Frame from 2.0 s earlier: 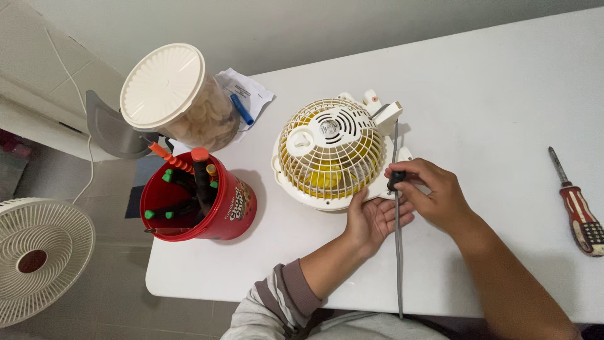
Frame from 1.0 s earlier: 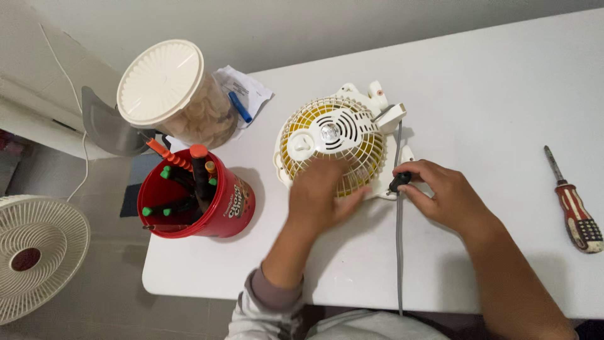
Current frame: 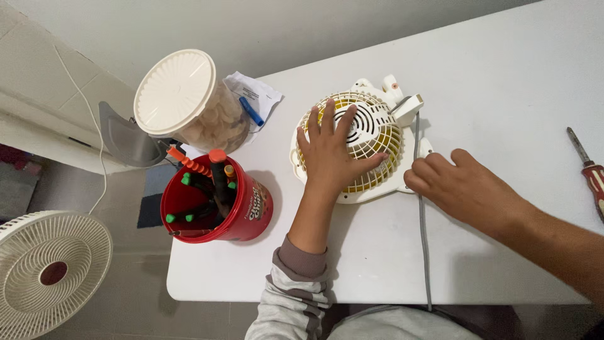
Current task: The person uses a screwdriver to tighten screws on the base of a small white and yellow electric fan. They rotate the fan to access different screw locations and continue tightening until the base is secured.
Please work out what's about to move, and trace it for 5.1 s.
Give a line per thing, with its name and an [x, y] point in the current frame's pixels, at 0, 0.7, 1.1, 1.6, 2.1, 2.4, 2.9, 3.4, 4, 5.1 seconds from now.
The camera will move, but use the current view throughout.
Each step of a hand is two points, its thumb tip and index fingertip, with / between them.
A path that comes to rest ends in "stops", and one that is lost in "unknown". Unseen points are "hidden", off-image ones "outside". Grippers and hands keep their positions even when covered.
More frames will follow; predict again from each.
right hand: [443, 193]/[424, 170] [422, 180]/[426, 181] [419, 186]/[428, 183] [435, 179]/[435, 170] [426, 181]/[428, 181] [418, 173]/[400, 159] [398, 174]/[410, 186] [407, 157]/[418, 181] [416, 152]/[415, 168] [402, 159]/[411, 176]

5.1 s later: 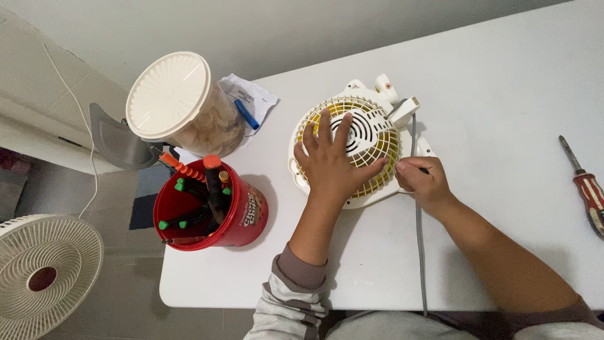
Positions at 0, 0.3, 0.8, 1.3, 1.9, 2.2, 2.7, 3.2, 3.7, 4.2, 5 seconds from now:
black and yellow screwdriver: [416, 175] [421, 173] [413, 183] [414, 177] [418, 170] [426, 172] [414, 174] [414, 171] [421, 170] [413, 182] [485, 154]
left hand: [385, 167]/[349, 115] [385, 164]/[348, 114] [384, 166]/[348, 117] [383, 166]/[348, 115] [386, 163]/[348, 116] [386, 163]/[349, 117] [384, 164]/[348, 115] [385, 166]/[348, 117] [385, 163]/[348, 115] [381, 164]/[348, 113] [350, 181]/[374, 122]
right hand: [400, 164]/[409, 182] [413, 153]/[412, 174] [411, 176]/[408, 191] [390, 187]/[408, 192] [404, 149]/[409, 171] [432, 141]/[430, 164] [410, 159]/[409, 173] [408, 146]/[412, 171] [415, 144]/[414, 167] [389, 185]/[403, 184] [514, 124]/[493, 145]

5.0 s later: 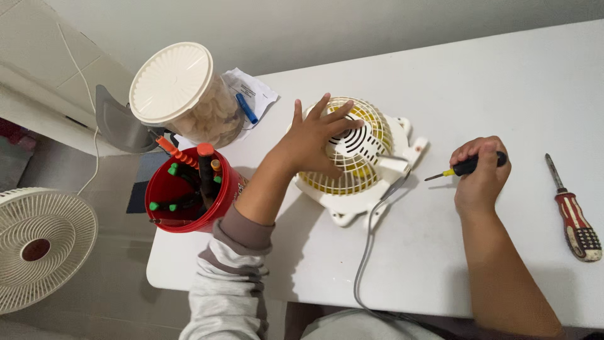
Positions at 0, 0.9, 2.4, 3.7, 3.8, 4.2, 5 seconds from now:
small white and yellow fan: [349, 156] [354, 145] stops
black and yellow screwdriver: [466, 166] [413, 201] [428, 201] [433, 197] [454, 181] [485, 156] [410, 185]
left hand: [334, 181]/[361, 126] [385, 218]/[376, 216] [388, 228]/[388, 234] [373, 223]/[373, 229] [369, 221]/[370, 224] [371, 225]/[366, 217] [367, 221]/[370, 214]
right hand: [494, 140]/[475, 158] [447, 201]/[421, 189] [479, 184]/[440, 188] [476, 183]/[449, 184] [499, 163]/[471, 171] [491, 150]/[513, 151] [393, 190]/[404, 171]

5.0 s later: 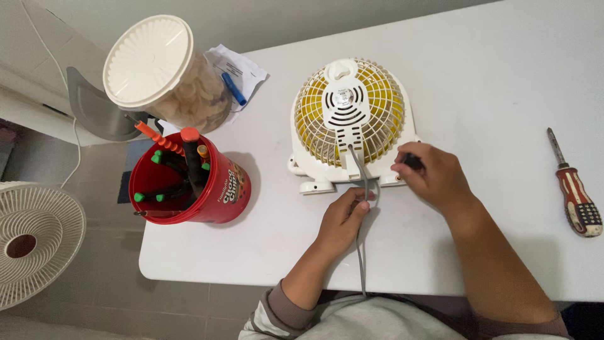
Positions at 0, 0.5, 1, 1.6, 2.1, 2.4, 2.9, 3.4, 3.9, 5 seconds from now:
black and yellow screwdriver: [410, 161] [401, 167] [402, 169] [403, 169] [403, 174] stops
left hand: [366, 201]/[369, 194] [368, 205]/[369, 198] [392, 195]/[390, 170] [394, 187]/[392, 173] stops
right hand: [391, 168]/[403, 147] [394, 174]/[395, 155] [390, 170]/[416, 170] [387, 175]/[418, 172] [402, 189]/[398, 167] [392, 186]/[398, 165] [404, 184]/[398, 166] [400, 182]/[397, 162] [401, 185]/[401, 166] [400, 186]/[406, 169]

